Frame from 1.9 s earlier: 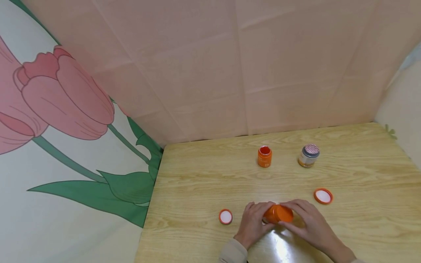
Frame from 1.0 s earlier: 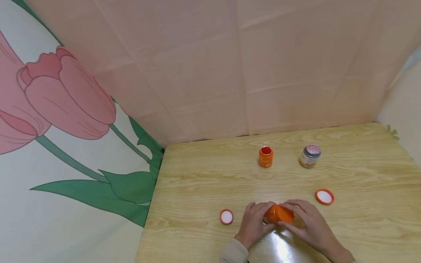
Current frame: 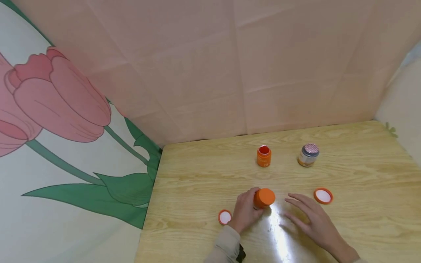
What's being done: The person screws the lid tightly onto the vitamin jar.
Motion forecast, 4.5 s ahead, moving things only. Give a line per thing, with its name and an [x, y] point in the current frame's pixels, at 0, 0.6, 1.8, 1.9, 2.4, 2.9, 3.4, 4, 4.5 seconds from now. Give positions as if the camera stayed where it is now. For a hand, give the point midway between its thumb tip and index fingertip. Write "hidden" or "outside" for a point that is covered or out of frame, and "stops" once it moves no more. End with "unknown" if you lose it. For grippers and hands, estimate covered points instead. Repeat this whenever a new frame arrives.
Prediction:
tall orange capped vitamin bottle: [264, 198] [245, 182] [211, 177] stops
left hand: [271, 200] [251, 183] [221, 179] [220, 179] [219, 181] [215, 185] [216, 191] [225, 194] [234, 189]
right hand: [294, 208] [307, 201] [318, 200] [318, 201] [317, 203] [319, 203] [320, 204] stops

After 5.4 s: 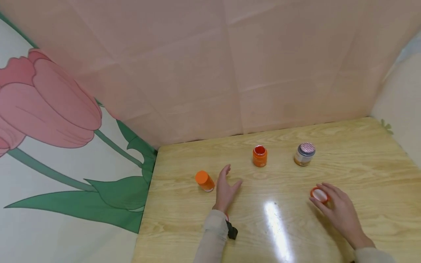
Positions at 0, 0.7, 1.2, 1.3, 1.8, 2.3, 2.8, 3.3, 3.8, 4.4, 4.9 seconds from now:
short orange vitamin jar: [260, 156] [260, 156] [260, 156] [260, 156] [259, 156] [259, 156] [257, 161] [257, 170] [258, 176] [259, 186] [260, 192]
large orange lid with white liner: [319, 195] [321, 195] [321, 195] [321, 196] [321, 195] [322, 195] [322, 196] [320, 198] [318, 199] [316, 203] [311, 207]
left hand: [243, 172] [253, 163] [260, 159] [262, 158] [267, 157] [268, 157] [266, 161] [267, 170] [267, 176] [268, 186] [268, 192]
right hand: [323, 193] [327, 193] [326, 195] [326, 195] [326, 196] [328, 196] [327, 196] [325, 198] [323, 199] [321, 203] [317, 207]

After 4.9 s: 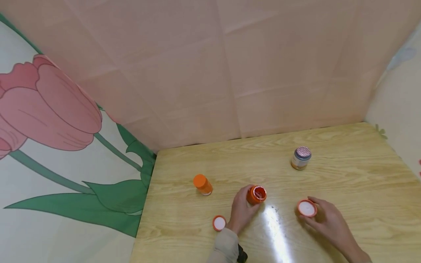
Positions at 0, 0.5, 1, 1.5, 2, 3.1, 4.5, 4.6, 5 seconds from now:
short orange vitamin jar: [257, 195] [257, 201] [260, 205] [262, 209] stops
large orange lid with white liner: [307, 209] [304, 211] [300, 212] [295, 213] [290, 214] [285, 213] [283, 212] [281, 212] [277, 211]
left hand: [265, 195] [267, 201] [269, 206] [271, 209] [271, 212] stops
right hand: [313, 209] [310, 213] [308, 214] [302, 215] [296, 216] [292, 215] [289, 214] [288, 214] [285, 214]

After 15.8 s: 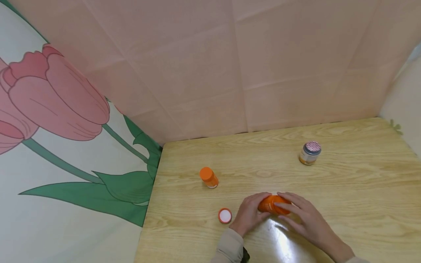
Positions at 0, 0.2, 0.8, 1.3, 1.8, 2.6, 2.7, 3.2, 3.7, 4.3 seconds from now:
right hand: [286, 213] [287, 212] [289, 205] [287, 208] [287, 206] [285, 208] [284, 208] [284, 208] [287, 207] [288, 204]

